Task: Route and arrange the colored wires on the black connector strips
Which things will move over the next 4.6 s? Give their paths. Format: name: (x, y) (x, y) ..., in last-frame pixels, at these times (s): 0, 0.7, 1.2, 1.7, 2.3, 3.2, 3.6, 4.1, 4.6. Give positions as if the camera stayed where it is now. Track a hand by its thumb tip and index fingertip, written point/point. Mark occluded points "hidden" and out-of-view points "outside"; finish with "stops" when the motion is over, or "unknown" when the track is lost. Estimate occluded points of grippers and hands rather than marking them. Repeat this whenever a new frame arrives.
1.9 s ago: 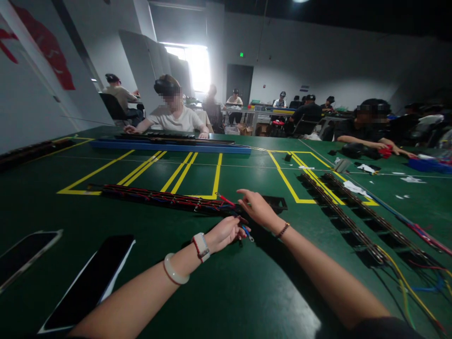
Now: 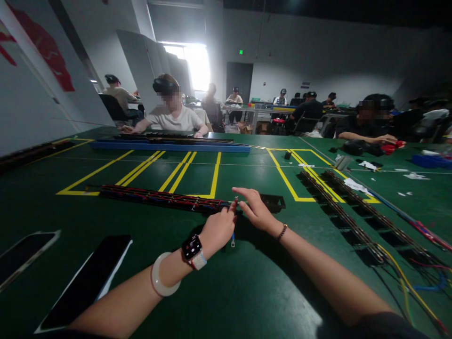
left hand: (236, 217)/(236, 210) (238, 223)/(233, 228) (242, 222)/(234, 225) (244, 223)/(246, 225) (247, 225)/(245, 225) (246, 223)/(245, 227) (246, 222)/(245, 227) (242, 220)/(242, 221) (243, 222)/(244, 224)
right hand: (240, 204)/(233, 193) (252, 203)/(248, 195) (252, 207)/(248, 199) (254, 209)/(250, 208) (247, 219)/(246, 221) (250, 198)/(251, 199) (251, 205)/(245, 202) (246, 225)/(239, 216) (233, 192)/(238, 194)

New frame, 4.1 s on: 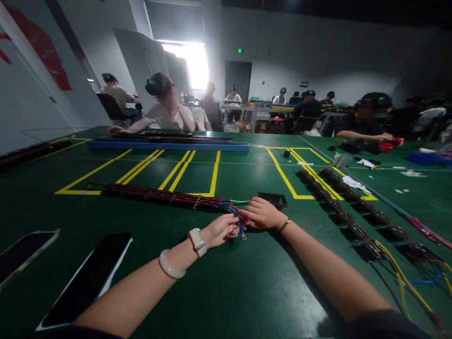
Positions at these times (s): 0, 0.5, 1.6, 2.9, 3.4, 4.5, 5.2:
right hand: (246, 222)/(238, 214) (232, 190)/(237, 192) (246, 204)/(247, 203) (236, 202)/(241, 199) (252, 210)/(247, 199) (242, 224)/(246, 218) (248, 200)/(253, 201)

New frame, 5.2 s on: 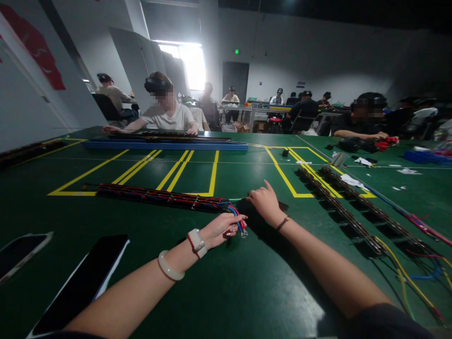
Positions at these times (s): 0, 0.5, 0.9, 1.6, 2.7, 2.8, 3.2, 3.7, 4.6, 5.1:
left hand: (245, 218)/(247, 221) (246, 219)/(246, 222) (243, 220)/(241, 221) (241, 219)/(243, 223) (242, 216)/(242, 220) (242, 216)/(241, 221) (237, 219)/(230, 225) (241, 219)/(231, 224) (241, 220)/(239, 224) (242, 219)/(246, 220)
right hand: (248, 199)/(253, 200) (248, 200)/(246, 195) (245, 222)/(238, 216) (235, 194)/(237, 199) (247, 204)/(244, 203) (248, 203)/(244, 202) (250, 203)/(243, 202) (246, 201)/(242, 198) (253, 202)/(247, 194) (253, 207)/(251, 204)

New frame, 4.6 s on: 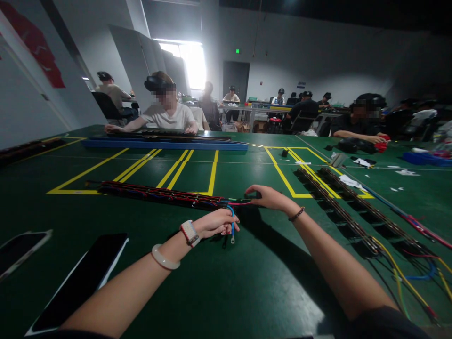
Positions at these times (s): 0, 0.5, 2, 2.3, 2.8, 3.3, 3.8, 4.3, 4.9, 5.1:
left hand: (240, 220)/(237, 224) (241, 219)/(245, 220) (246, 220)/(240, 222) (246, 219)/(242, 221) (241, 218)/(237, 218) (239, 213)/(240, 218) (240, 220)/(242, 219) (239, 218)/(242, 218) (240, 219)/(235, 222) (232, 222)/(227, 223)
right hand: (252, 202)/(246, 194) (252, 207)/(249, 204) (248, 197)/(251, 198) (248, 203)/(245, 199) (243, 234)/(237, 222) (244, 224)/(240, 216) (230, 190)/(234, 193) (212, 196)/(219, 197) (243, 203)/(239, 201) (243, 203)/(239, 201)

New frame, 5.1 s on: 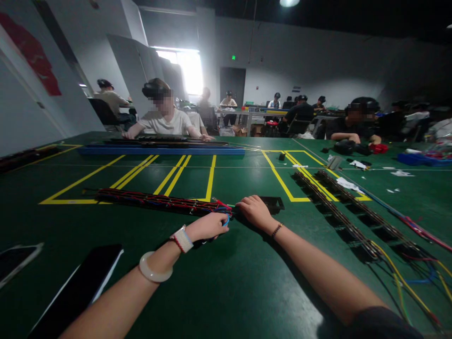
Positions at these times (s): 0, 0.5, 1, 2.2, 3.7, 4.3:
left hand: (230, 230)/(224, 230) (236, 221)/(230, 230) (237, 228)/(234, 231) (237, 226)/(239, 226) (239, 222)/(239, 225) (237, 221)/(239, 225)
right hand: (241, 209)/(237, 207) (238, 205)/(231, 200) (232, 206)/(229, 197) (239, 223)/(241, 223) (243, 216)/(239, 213) (237, 225)/(235, 220)

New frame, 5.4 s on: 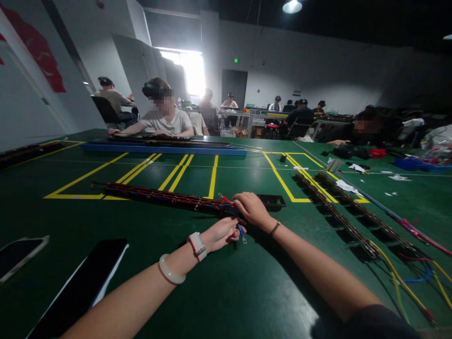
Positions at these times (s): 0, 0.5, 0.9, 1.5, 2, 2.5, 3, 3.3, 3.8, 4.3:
black connector strip with colored wires and end box: (183, 201) (181, 200) (181, 199) (184, 199) (183, 200) (182, 201) (181, 201) (182, 201) (184, 194) (198, 176)
left hand: (240, 221)/(243, 224) (240, 223)/(234, 227) (234, 222)/(227, 226) (220, 205)/(225, 201) (222, 203)/(225, 203) (222, 203)/(225, 204) (221, 205)/(225, 203) (222, 203)/(225, 204) (220, 203)/(224, 196) (219, 207)/(224, 204)
right hand: (235, 203)/(233, 202) (241, 205)/(237, 204) (240, 204)/(237, 203) (229, 236)/(220, 226) (240, 205)/(241, 189) (241, 207)/(247, 190) (223, 226)/(213, 210) (234, 213)/(232, 201) (227, 199)/(236, 195) (237, 174)/(244, 172)

